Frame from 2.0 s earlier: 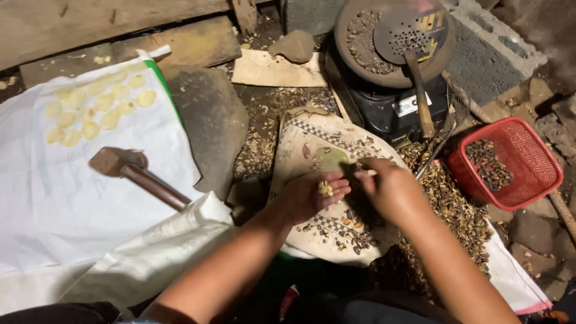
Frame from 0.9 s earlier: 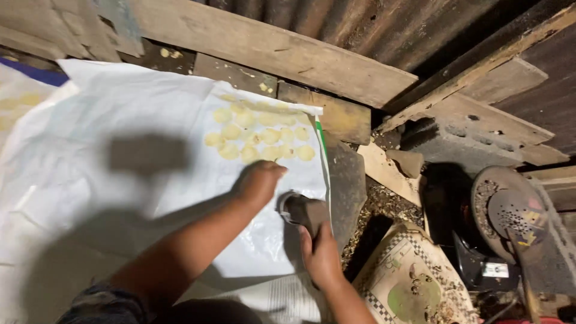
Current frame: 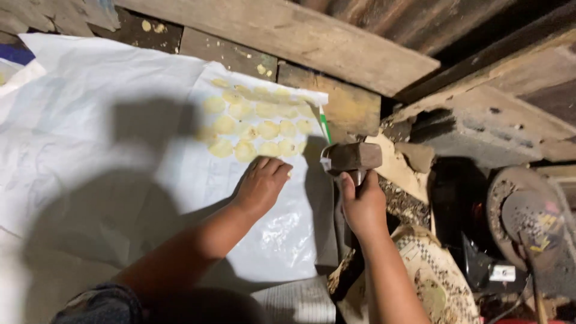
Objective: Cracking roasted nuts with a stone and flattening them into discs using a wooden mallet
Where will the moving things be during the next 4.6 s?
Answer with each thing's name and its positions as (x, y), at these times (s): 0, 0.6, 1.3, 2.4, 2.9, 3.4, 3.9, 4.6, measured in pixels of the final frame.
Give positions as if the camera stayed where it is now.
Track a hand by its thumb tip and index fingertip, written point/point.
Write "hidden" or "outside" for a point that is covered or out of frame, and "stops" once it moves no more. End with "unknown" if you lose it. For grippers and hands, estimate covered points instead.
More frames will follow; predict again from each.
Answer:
wooden-handled mallet: (354, 171) (393, 179) (332, 175) (320, 168) (397, 162) (336, 152) (382, 141) (312, 163)
left hand: (288, 176)/(288, 168) (297, 172)/(296, 170) (281, 179)/(281, 173) (277, 177)/(281, 175) (291, 167)/(294, 149) (269, 176)/(272, 173) (272, 170)/(273, 144) (261, 172)/(260, 161)
right hand: (335, 178)/(349, 184) (370, 185)/(373, 197) (324, 181)/(340, 183) (315, 179)/(332, 178) (370, 172)/(367, 169) (326, 165)/(341, 169) (367, 157)/(372, 161) (304, 170)/(326, 165)

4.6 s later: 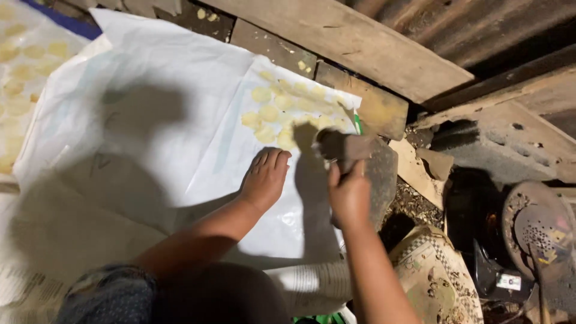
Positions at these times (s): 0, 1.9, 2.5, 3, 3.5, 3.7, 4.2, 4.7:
wooden-handled mallet: (344, 157) (307, 205) stops
perforated metal ladle: (536, 252) (531, 274) (575, 308) (560, 293) (550, 299) (563, 303) (557, 299) (544, 289)
left hand: (290, 162)/(291, 152) (231, 179)/(241, 157) (315, 234)/(325, 205) unknown
right hand: (331, 165)/(352, 163) (512, 304)/(504, 305) outside/(515, 316) (489, 305)/(500, 294) (511, 318)/(508, 305) outside/(516, 312) (519, 322)/(518, 319) (506, 322)/(506, 314)

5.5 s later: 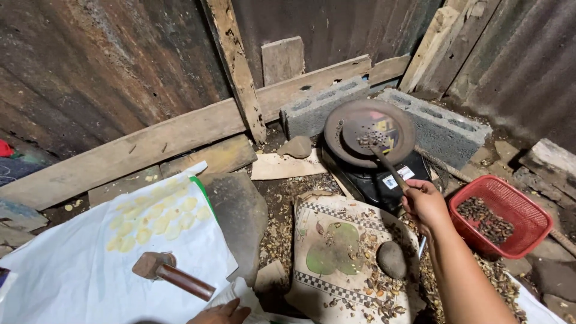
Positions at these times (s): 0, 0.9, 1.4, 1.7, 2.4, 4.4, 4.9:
perforated metal ladle: (375, 150) (379, 157) (384, 156) (374, 155) (405, 120) (366, 144) (366, 144)
scoop of roasted nuts: (367, 140) (371, 143) (374, 146) (362, 146) hidden (326, 262) (326, 262)
left hand: (236, 322)/(246, 310) outside/(266, 300) (315, 173)/(320, 168) (316, 162)/(322, 163) (336, 224)/(343, 221) (267, 171)/(266, 169) (277, 170)/(278, 167)
right hand: (409, 190)/(407, 184) (410, 194)/(408, 190) (421, 200)/(421, 194) (419, 199)/(418, 192) (424, 167)/(431, 165) (415, 306)/(415, 296) (382, 279)/(381, 246)

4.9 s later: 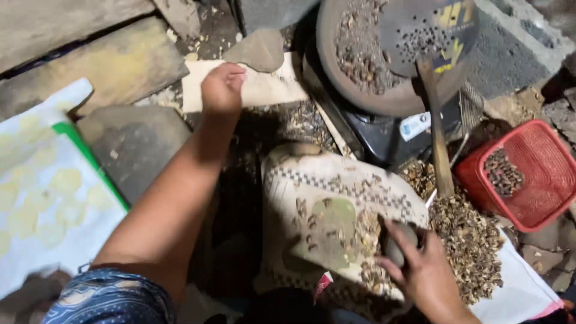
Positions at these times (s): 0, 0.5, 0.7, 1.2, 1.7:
round grey stone: (399, 243) (363, 244) (388, 242) (381, 237) (374, 223)
left hand: (240, 83)/(242, 78) (287, 215)/(295, 212) (345, 235)/(344, 233) (321, 224)/(318, 219) (320, 228)/(318, 222)
right hand: (381, 264)/(389, 225) (358, 265)/(363, 229) (386, 251)/(390, 229) (382, 249)/(395, 221) (374, 237)/(382, 210)

